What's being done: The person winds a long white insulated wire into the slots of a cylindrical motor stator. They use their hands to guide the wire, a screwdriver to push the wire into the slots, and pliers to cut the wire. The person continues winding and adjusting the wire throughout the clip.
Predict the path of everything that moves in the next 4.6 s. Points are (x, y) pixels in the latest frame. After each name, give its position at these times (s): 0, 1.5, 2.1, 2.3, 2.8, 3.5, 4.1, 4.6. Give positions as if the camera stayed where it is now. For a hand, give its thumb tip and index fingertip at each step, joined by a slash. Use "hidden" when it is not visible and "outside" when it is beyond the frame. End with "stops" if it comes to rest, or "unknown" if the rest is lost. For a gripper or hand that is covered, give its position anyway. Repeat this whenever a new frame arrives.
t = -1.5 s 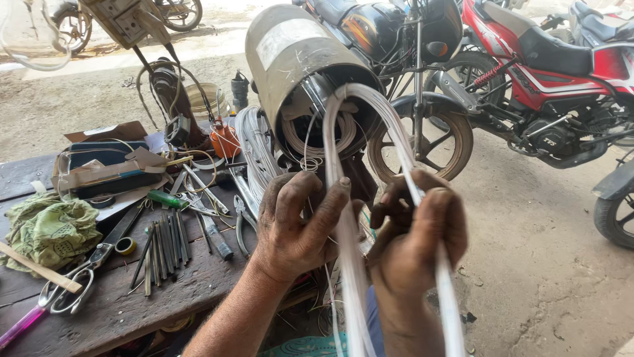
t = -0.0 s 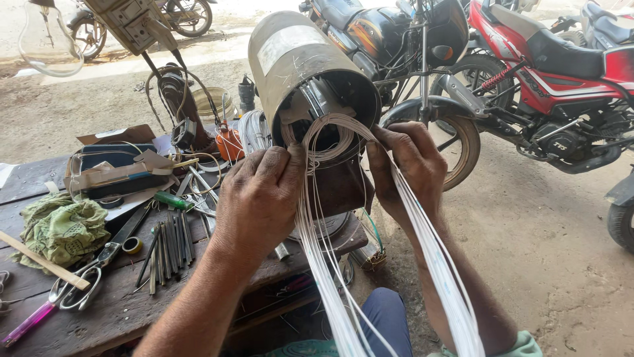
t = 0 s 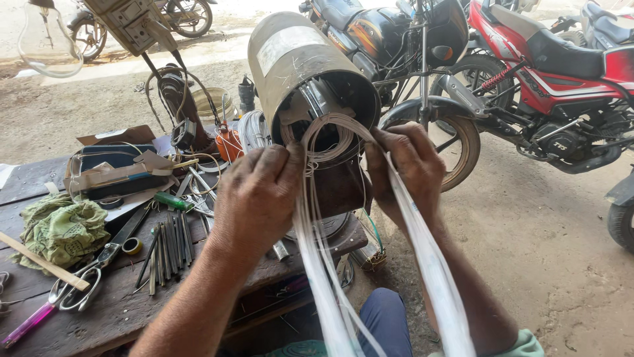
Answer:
long white wire coil: (367, 223) (348, 230) (352, 230) (353, 230) (353, 229) (341, 223) (379, 222) (374, 218)
left hand: (295, 163)/(299, 143) (275, 156)/(282, 149) (280, 158)/(281, 161) (284, 159)/(281, 162) (274, 155)/(283, 155) (271, 148)/(275, 142) (278, 141)/(284, 117) (285, 147)/(284, 142)
right hand: (370, 142)/(376, 134) (365, 148)/(360, 140) (357, 154)/(356, 143) (356, 157)/(355, 145) (351, 156)/(361, 147) (346, 145)/(346, 133) (349, 136)/(351, 123) (357, 147)/(355, 131)

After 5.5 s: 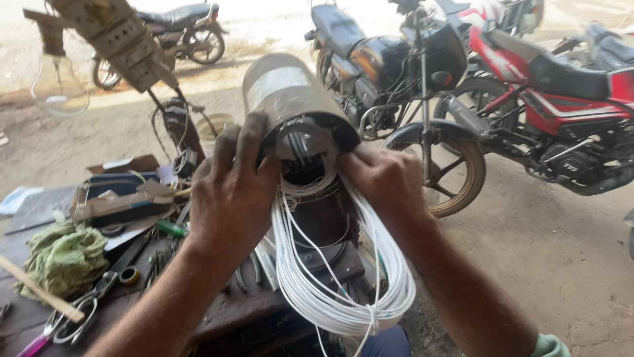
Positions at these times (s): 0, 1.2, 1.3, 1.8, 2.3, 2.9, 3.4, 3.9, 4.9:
long white wire coil: (337, 253) (329, 236) (335, 248) (334, 234) (351, 238) (384, 236) (358, 228) (336, 249) (322, 225)
left hand: (275, 170)/(273, 149) (275, 176)/(273, 153) (272, 184)/(272, 160) (268, 169)/(274, 161) (281, 184)/(280, 174) (299, 222)/(307, 206) (284, 206)/(300, 187) (292, 267)/(297, 230) (289, 237)/(303, 221)
right hand: (341, 163)/(343, 162) (348, 173)/(337, 160) (350, 178)/(340, 164) (344, 166)/(339, 159) (349, 170)/(352, 157) (362, 222)/(362, 202) (350, 207)/(346, 186) (344, 276)/(342, 233) (328, 256)/(329, 226)

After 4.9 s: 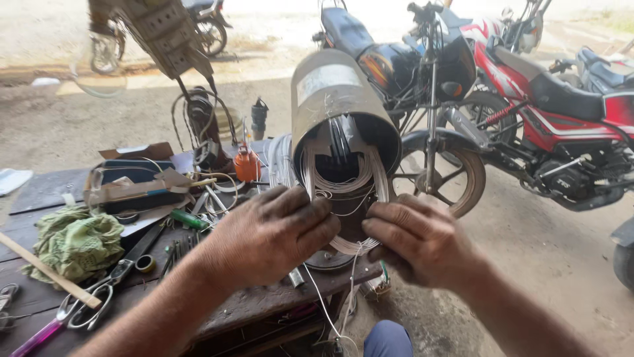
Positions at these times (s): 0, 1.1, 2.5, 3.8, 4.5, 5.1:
cylindrical motor stator: (342, 119) (342, 119) (342, 119) (345, 110) (333, 113) (338, 101)
long white wire coil: (345, 223) (348, 229) (341, 234) (451, 114) (451, 114) hidden
dark metal swivel stand: (345, 218) (345, 218) (345, 218) (338, 179) (307, 229) (307, 229)
left hand: (325, 232)/(341, 217) (325, 236)/(332, 219) (329, 221)/(334, 208) (249, 195)/(236, 165) (370, 214)/(358, 192) (353, 140)/(348, 129)
right hand: (362, 253)/(365, 223) (348, 254)/(358, 244) (347, 262)/(370, 257) (535, 130)/(558, 98) (418, 141)/(419, 118) (369, 121)/(370, 97)

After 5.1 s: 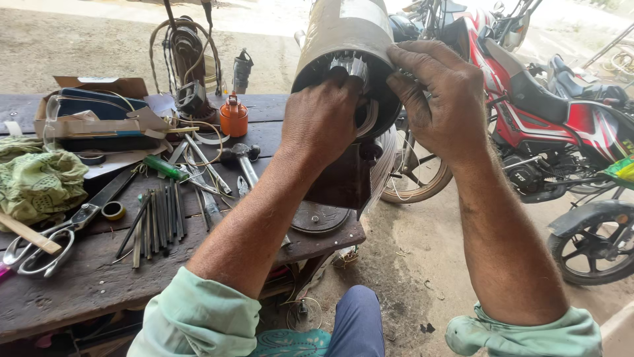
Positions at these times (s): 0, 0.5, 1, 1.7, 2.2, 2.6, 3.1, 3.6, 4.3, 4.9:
cylindrical motor stator: (349, 55) (350, 56) (357, 52) (361, 67) (356, 67) (345, 57) (351, 50) (361, 52) (351, 63) (346, 55)
long white wire coil: hidden hidden hidden hidden (386, 116) (343, 136) (370, 122) (387, 126) (359, 154) (337, 140)
left hand: (358, 100)/(354, 88) (354, 92)/(350, 97) (367, 70)/(366, 71) (379, 108)/(368, 114) (381, 133)/(374, 127) (344, 151)/(344, 105) (373, 131)/(362, 122) (379, 146)/(363, 118) (340, 160)/(329, 138) (339, 135)/(331, 127)
right hand: (386, 77)/(391, 52) (392, 79)/(393, 50) (403, 73)/(402, 51) (409, 74)/(408, 57) (406, 72)/(406, 57) (366, 128)/(369, 102) (383, 130)/(374, 111) (405, 144)/(396, 116) (368, 161)/(372, 133) (354, 146)/(364, 128)

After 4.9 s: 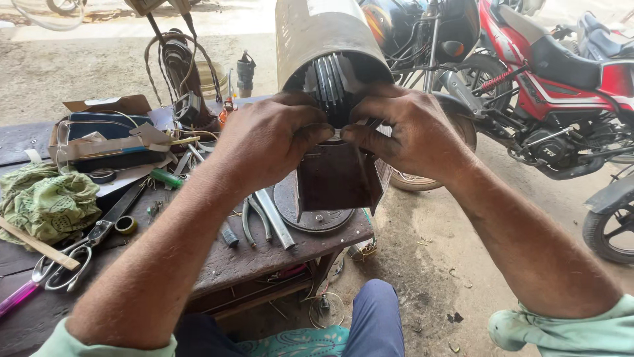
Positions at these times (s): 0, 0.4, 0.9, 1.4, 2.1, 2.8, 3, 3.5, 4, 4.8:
cylindrical motor stator: (329, 50) (335, 63) (330, 56) (322, 55) (316, 57) (337, 68) (333, 59) (334, 63) (339, 72) (336, 80)
long white wire coil: (335, 137) (340, 141) (339, 130) (324, 130) (319, 127) (363, 118) (357, 120) (344, 143) (335, 145) (337, 149)
left hand: (329, 133)/(322, 125) (324, 147)/(318, 136) (329, 157)/(331, 129) (323, 143)/(322, 125) (314, 147)/(315, 130) (336, 136)/(329, 104) (335, 131)/(328, 109) (337, 175)/(327, 135) (341, 158)/(311, 111) (316, 148)/(272, 51)
right hand: (345, 143)/(356, 123) (350, 152)/(359, 133) (353, 151)/(349, 123) (332, 141)/(338, 145) (312, 168)/(317, 155) (346, 202)/(349, 176) (358, 140)/(374, 112) (341, 162)/(358, 133) (354, 154)/(367, 135) (367, 115)/(372, 96)

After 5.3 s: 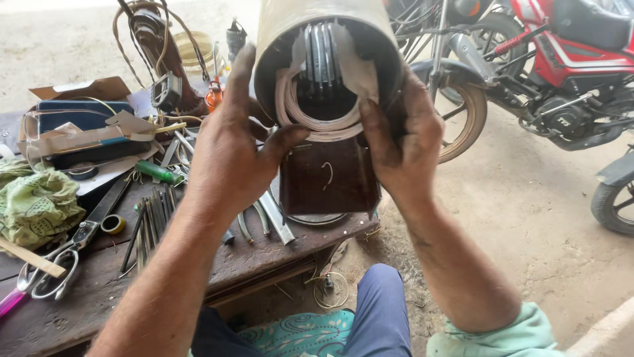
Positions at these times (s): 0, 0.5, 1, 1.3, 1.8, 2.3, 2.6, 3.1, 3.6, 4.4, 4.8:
cylindrical motor stator: (327, 52) (305, 37) (342, 41) (340, 33) (342, 30) (349, 58) stops
long white wire coil: (325, 132) (252, 108) (252, 108) (352, 101) (338, 131) (340, 168) (346, 173) (347, 159) (347, 157) (355, 126) (357, 126)
dark metal swivel stand: (327, 177) (272, 164) (370, 192) stops
left hand: (304, 141)/(241, 45) (215, 154)/(154, 87) (285, 108)/(267, 61) (331, 129)/(361, 90) (330, 152)/(337, 120) (328, 174)/(332, 148) (330, 178)/(335, 150) (338, 162)/(339, 143) (341, 179)/(338, 142) (344, 157)/(357, 123) (357, 150)/(361, 128)
right hand: (366, 97)/(381, 66) (535, 128)/(520, 113) (487, 131)/(502, 127) (373, 142)/(381, 89) (357, 152)/(361, 127) (354, 180)/(362, 149) (356, 182)/(367, 144) (368, 158)/(368, 139) (358, 167)/(372, 143) (375, 151)/(373, 121) (372, 141)/(380, 122)

